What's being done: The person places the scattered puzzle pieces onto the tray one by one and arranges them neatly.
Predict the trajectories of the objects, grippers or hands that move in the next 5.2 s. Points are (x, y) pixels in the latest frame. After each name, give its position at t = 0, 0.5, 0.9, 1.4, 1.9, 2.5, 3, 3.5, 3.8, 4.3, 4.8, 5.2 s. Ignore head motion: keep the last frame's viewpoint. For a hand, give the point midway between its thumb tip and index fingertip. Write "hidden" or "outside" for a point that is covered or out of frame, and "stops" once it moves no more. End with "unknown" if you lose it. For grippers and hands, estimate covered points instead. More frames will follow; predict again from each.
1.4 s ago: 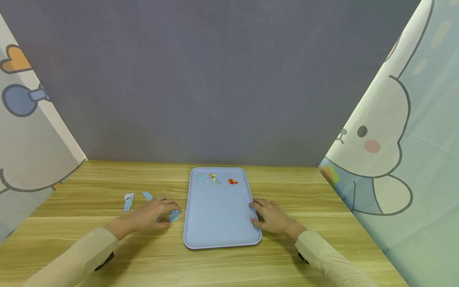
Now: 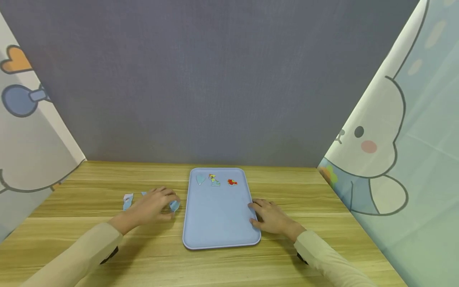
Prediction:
light blue puzzle piece with dark blue mark: (174, 206) (183, 199) (191, 197) (197, 195) stops
left hand: (173, 211) (182, 203) (190, 202) (197, 200) (199, 200) (198, 201) (191, 201) (177, 206) (167, 211) (156, 220) (152, 224) (150, 224)

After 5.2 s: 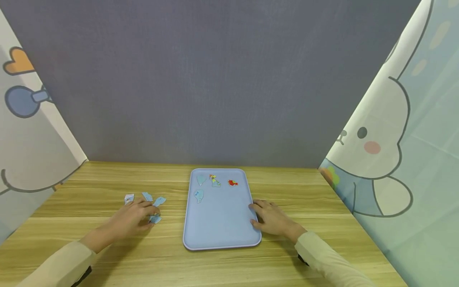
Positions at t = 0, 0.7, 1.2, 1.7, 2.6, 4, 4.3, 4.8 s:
short light blue puzzle piece: (155, 219) (155, 219) (155, 219) (160, 216) (180, 208) (211, 199) (213, 197) (215, 194)
left hand: (150, 225) (150, 225) (150, 226) (155, 222) (177, 212) (208, 204) (212, 201) (212, 198)

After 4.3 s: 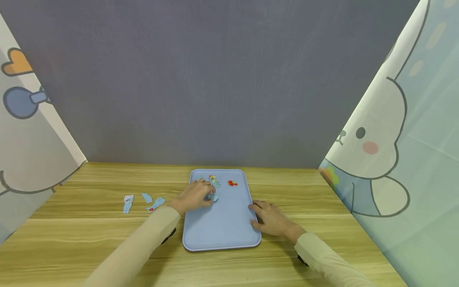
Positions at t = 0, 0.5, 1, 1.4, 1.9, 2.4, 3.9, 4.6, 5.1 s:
left hand: (211, 201) (212, 198) (212, 201) (212, 201) (210, 201) (201, 202) (156, 208) stops

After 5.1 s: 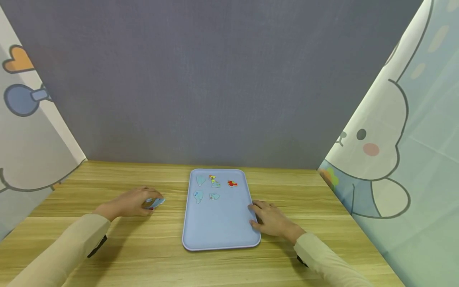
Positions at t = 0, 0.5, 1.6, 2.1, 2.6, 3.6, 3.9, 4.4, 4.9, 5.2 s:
long blue puzzle piece with red spot: (157, 203) (156, 203) (153, 204) (153, 204) (158, 201) (186, 202) (195, 203) (211, 202) (222, 200) (227, 197)
left hand: (153, 209) (152, 208) (149, 209) (150, 209) (156, 206) (184, 206) (194, 207) (210, 208) (222, 205) (228, 201)

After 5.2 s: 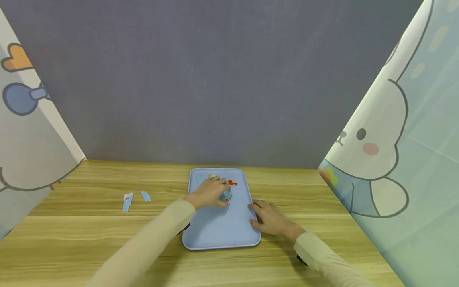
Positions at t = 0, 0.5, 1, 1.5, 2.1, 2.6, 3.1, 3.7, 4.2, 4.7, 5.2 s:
left hand: (228, 201) (233, 198) (235, 198) (234, 199) (234, 198) (230, 200) (219, 203) (196, 202) (179, 205) (160, 205) (146, 201)

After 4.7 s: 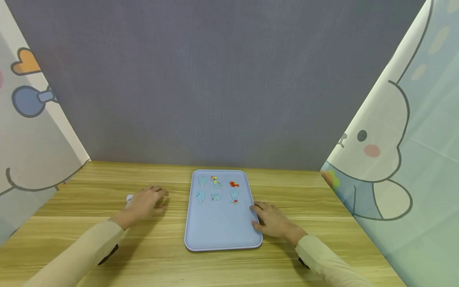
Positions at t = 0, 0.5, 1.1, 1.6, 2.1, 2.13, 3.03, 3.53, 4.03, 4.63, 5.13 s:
small plain blue puzzle piece: (149, 197) (149, 197) (149, 197) (148, 197) (149, 197) (149, 197) (150, 197) (157, 198) (168, 201) (183, 207) (193, 213)
left hand: (162, 205) (148, 202) (146, 201) (146, 202) (147, 202) (147, 202) (148, 203) (155, 205) (166, 208) (182, 214) (192, 220)

